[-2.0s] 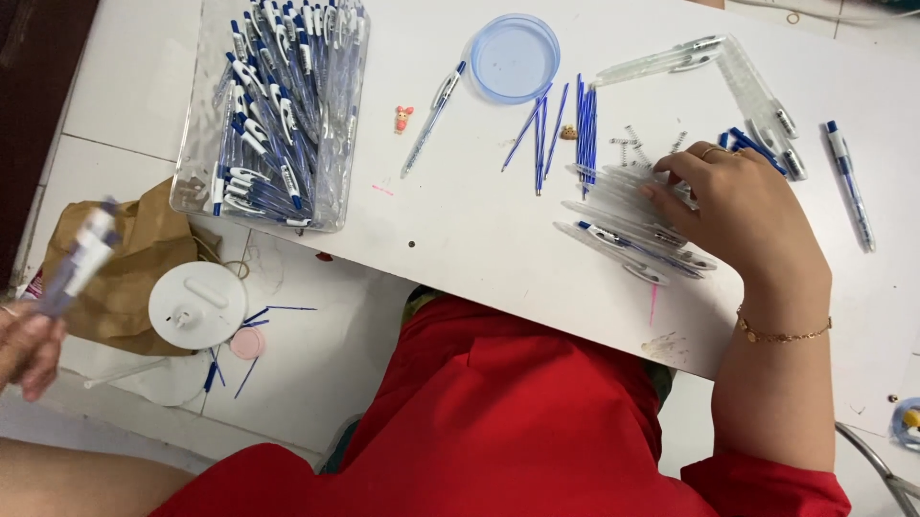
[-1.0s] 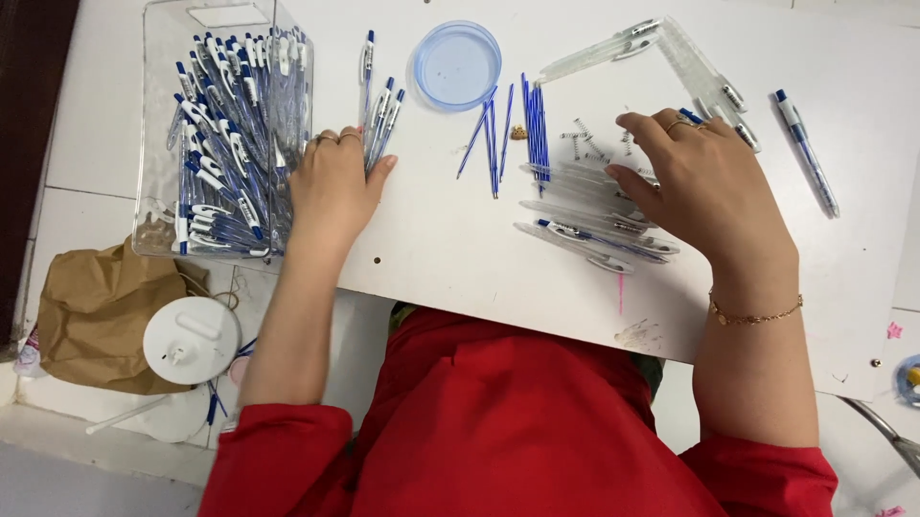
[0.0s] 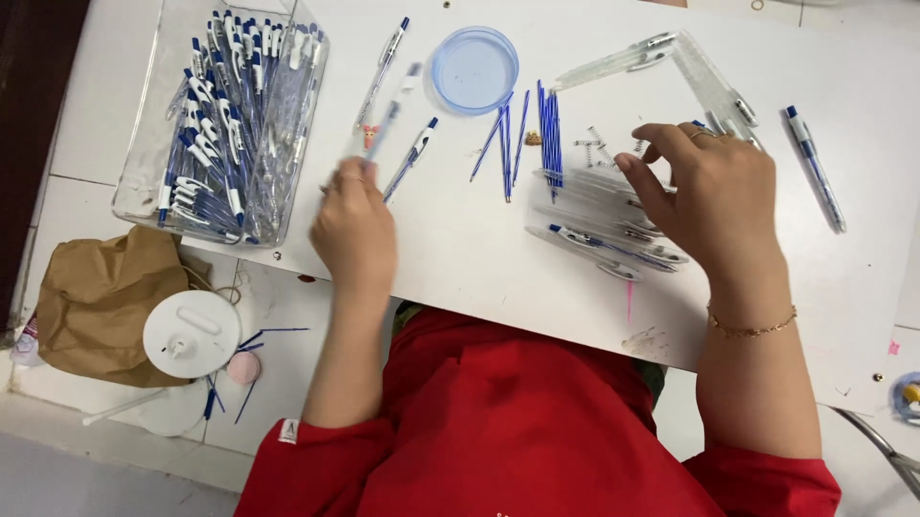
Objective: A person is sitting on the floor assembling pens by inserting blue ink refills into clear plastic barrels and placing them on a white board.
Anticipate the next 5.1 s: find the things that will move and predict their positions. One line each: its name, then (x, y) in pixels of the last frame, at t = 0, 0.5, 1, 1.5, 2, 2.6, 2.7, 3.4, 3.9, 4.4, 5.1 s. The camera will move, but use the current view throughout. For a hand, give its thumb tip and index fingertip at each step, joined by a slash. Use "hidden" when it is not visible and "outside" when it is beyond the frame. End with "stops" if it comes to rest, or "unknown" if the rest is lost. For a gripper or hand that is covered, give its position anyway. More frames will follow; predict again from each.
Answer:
clear pen with white clip: (388, 118) (625, 147) (625, 144) (583, 106) (562, 69) (580, 146) (585, 135) (565, 134) (578, 104) (603, 130) (602, 137)
left hand: (372, 171)/(366, 170) (557, 144)/(551, 138) (555, 135)/(539, 165) (513, 92)/(490, 141) (497, 71)/(498, 112) (554, 128)/(539, 157) (545, 111)/(528, 148) (554, 107)/(535, 129) (565, 106)/(563, 99) (584, 142)/(598, 124) (584, 145)/(600, 131)
right hand: (627, 151)/(638, 138) (727, 111)/(715, 186) (734, 105)/(720, 177) (772, 95)/(749, 155) (760, 131)/(757, 159) (644, 137)/(628, 169) (661, 128)/(657, 170) (714, 107)/(720, 134) (700, 110)/(717, 118) (688, 116)/(693, 113) (676, 120)/(681, 122)

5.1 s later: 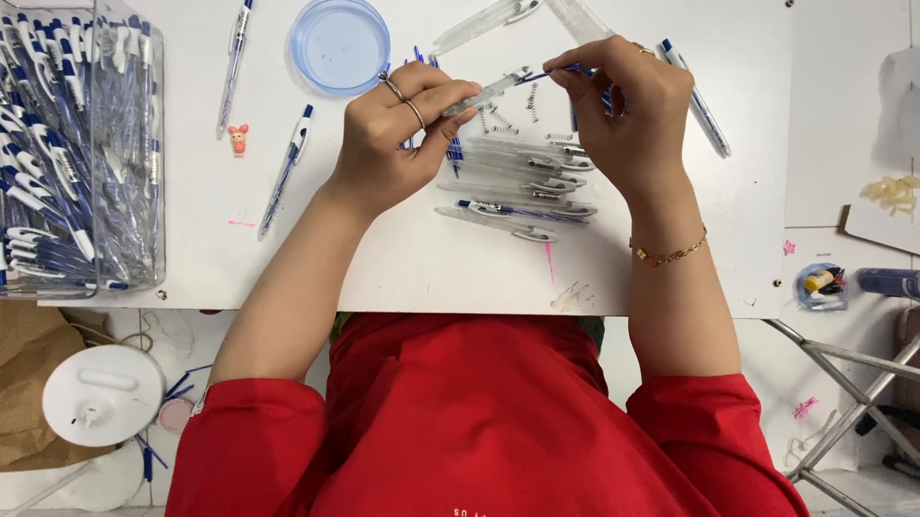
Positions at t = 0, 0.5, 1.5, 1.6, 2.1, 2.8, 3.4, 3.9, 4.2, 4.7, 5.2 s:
clear pen with white clip: (474, 98) (345, 35) (513, 187) (511, 185) (501, 221) stops
clear pen with white clip: (286, 171) (286, 171) (286, 171) (286, 171) (286, 171) (440, 169) (415, 154) (444, 139) (389, 100) (378, 114) (377, 115)
thin blue ink refill: (561, 69) (494, 136) hidden hidden hidden hidden hidden hidden hidden hidden hidden
thin blue ink refill: hidden hidden hidden hidden hidden hidden (579, 67) (570, 69) (533, 121) stops
dark blue pen plunger: hidden hidden hidden hidden hidden hidden (666, 35) (644, 40) (615, 51) (625, 45) (594, 74)
left hand: (464, 108)/(474, 90) (337, 21)/(342, 33) (489, 171)/(483, 177) (479, 173)/(474, 175) (321, 182)/(301, 166) (403, 188)/(398, 185) (386, 173)/(386, 175) (408, 147)/(407, 137) (358, 135)/(360, 109) (352, 144)/(354, 119) (355, 142)/(359, 122)
right hand: (554, 66)/(556, 67) (511, 79)/(510, 90) (599, 9)/(578, 42) (586, 21)/(573, 49) (583, 22)/(581, 49) (485, 119)/(487, 138) outside/(704, 53) (623, 14)/(630, 63) (596, 23)/(602, 72) (607, 42)/(615, 17) (590, 88)/(613, 71)

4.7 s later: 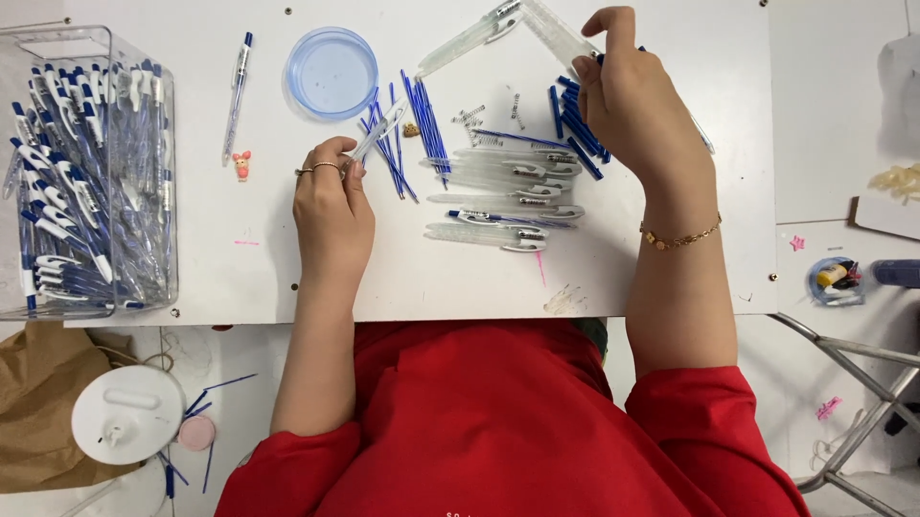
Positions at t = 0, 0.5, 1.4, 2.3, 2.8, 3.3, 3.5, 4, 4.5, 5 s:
clear pen with white clip: (371, 139) (370, 141) (489, 229) stops
clear pen with white clip: (237, 98) (237, 98) (237, 98) (237, 98) (237, 98) (237, 98) (237, 98) (242, 101) (478, 197) (511, 199)
thin blue ink refill: (517, 138) (517, 138) (515, 128) (541, 104) (494, 143) (383, 160) (391, 170) (380, 181) stops
dark blue pen plunger: (604, 59) (581, 87) hidden hidden hidden hidden hidden hidden hidden hidden
left hand: (350, 168)/(352, 145) (353, 166)/(356, 147) (470, 228)/(474, 214) (460, 101)/(481, 91) (478, 144)/(488, 137) (391, 170)/(375, 153) (386, 172)/(349, 139) (239, 112)/(223, 114) (456, 220)/(451, 209) (459, 231)/(469, 251)
right hand: (586, 57)/(592, 34) (578, 100)/(600, 83) (545, 131)/(540, 130) (574, 103)/(576, 105) (522, 134)/(524, 130) (518, 116)/(538, 117) (529, 119)/(539, 113) (536, 104)/(546, 115) (497, 128)/(527, 177) (533, 106)/(552, 162)

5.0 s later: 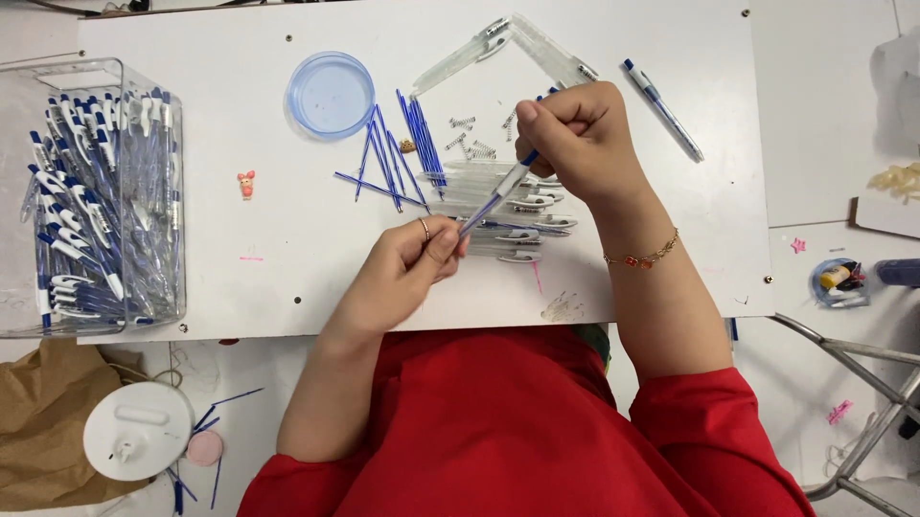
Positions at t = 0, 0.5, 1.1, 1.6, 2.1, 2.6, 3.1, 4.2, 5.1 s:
clear pen with white clip: (493, 201) (518, 245) (497, 210) (477, 201) (474, 242) (455, 225) (456, 226) (427, 129) (417, 123)
thin blue ink refill: hidden hidden hidden hidden hidden hidden hidden (523, 111) (544, 77)
dark blue pen plunger: hidden hidden hidden hidden hidden (521, 159) (599, 98) hidden hidden
left hand: (454, 236)/(465, 255) (479, 277)/(476, 308) (479, 242)/(491, 259) (454, 234)/(466, 259) (447, 245)/(454, 279) (460, 248)/(472, 227) (456, 250)/(462, 224) (410, 129)/(420, 119) (408, 129)/(413, 109)
right hand: (520, 113)/(542, 166) (543, 157)/(590, 184) (506, 136)/(562, 179) (542, 92)/(577, 157) (494, 149)/(542, 200) (500, 124)/(529, 184) (597, 64)/(603, 110) (552, 101)/(549, 101) (581, 39)/(582, 43)

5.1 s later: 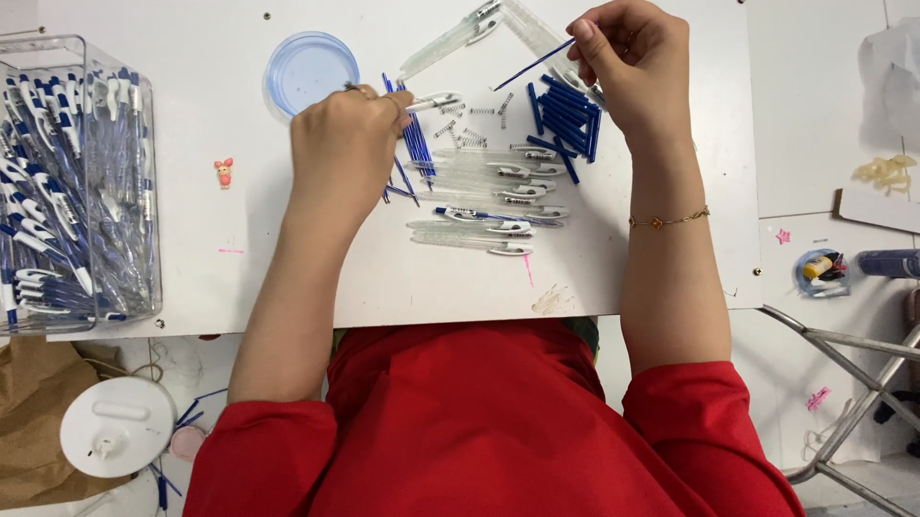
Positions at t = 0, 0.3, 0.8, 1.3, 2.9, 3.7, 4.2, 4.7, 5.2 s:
clear pen with white clip: (402, 109) (348, 154) (295, 176) (401, 28) (427, 25) stops
clear pen with white clip: hidden hidden hidden hidden outside (436, 169) (407, 167) (360, 137) (333, 145)
clear pen with white clip: hidden hidden hidden hidden outside (188, 167) (399, 148) (325, 105) (277, 115)
thin blue ink refill: (535, 63) (511, 95) (423, 141) hidden hidden hidden hidden hidden hidden
left hand: (393, 117)/(399, 95) (332, 147)/(334, 145) (296, 195)/(320, 191) (395, 40)/(396, 32) outside/(8, 247) (462, 161)/(470, 151) (429, 166)/(429, 156) (305, 88)/(301, 70) (249, 110)/(239, 95)
right hand: (572, 23)/(574, 28) (547, 39)/(542, 49) (422, 100)/(423, 111) outside/(536, 9) outside/(587, 13) (470, 105)/(503, 160) (658, 2)/(644, 40) (419, 190)/(425, 202) (399, 184)/(410, 197)

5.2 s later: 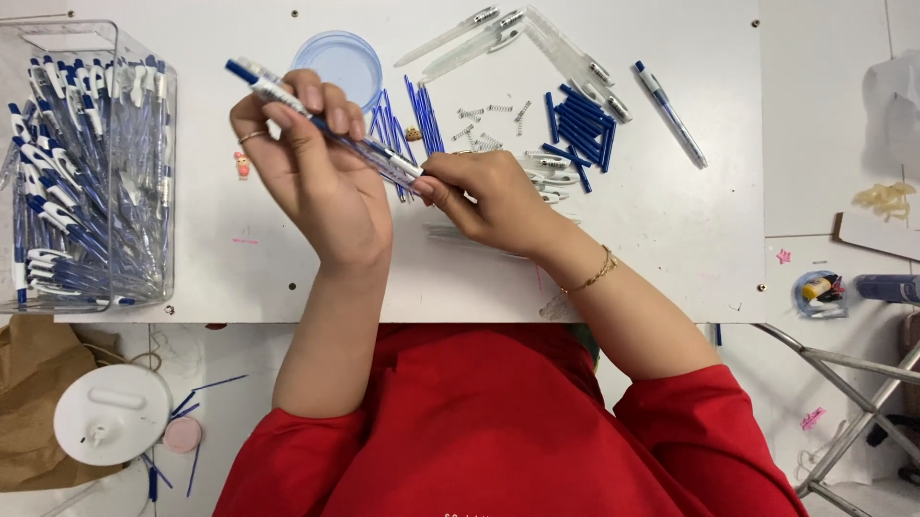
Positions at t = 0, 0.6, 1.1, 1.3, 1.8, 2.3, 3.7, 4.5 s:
clear pen with white clip: (359, 146) (228, 142) (419, 188) hidden hidden hidden (380, 188) (492, 153)
clear pen with white clip: (309, 115) (166, 121) (417, 149) (455, 139) (455, 113) (440, 99) (346, 176) (333, 176)
thin blue ink refill: hidden (444, 137) (495, 123) (523, 122) (526, 99) (529, 76) hidden hidden
dark blue pen plunger: hidden (498, 144) (538, 125) (563, 129) (584, 89) hidden hidden hidden
left hand: (283, 109)/(274, 93) (117, 113)/(124, 106) (458, 111)/(469, 139) (493, 102)/(500, 138) (489, 108)/(473, 86) (485, 81)/(483, 108) (346, 119)/(376, 139) (309, 116)/(347, 108)
right hand: (419, 188)/(429, 201) (489, 151)/(496, 167) (561, 132)/(553, 140) (555, 127)/(544, 124) (613, 107)/(597, 108) (606, 104)/(600, 105) (545, 80)/(530, 90) (537, 181)/(540, 166)

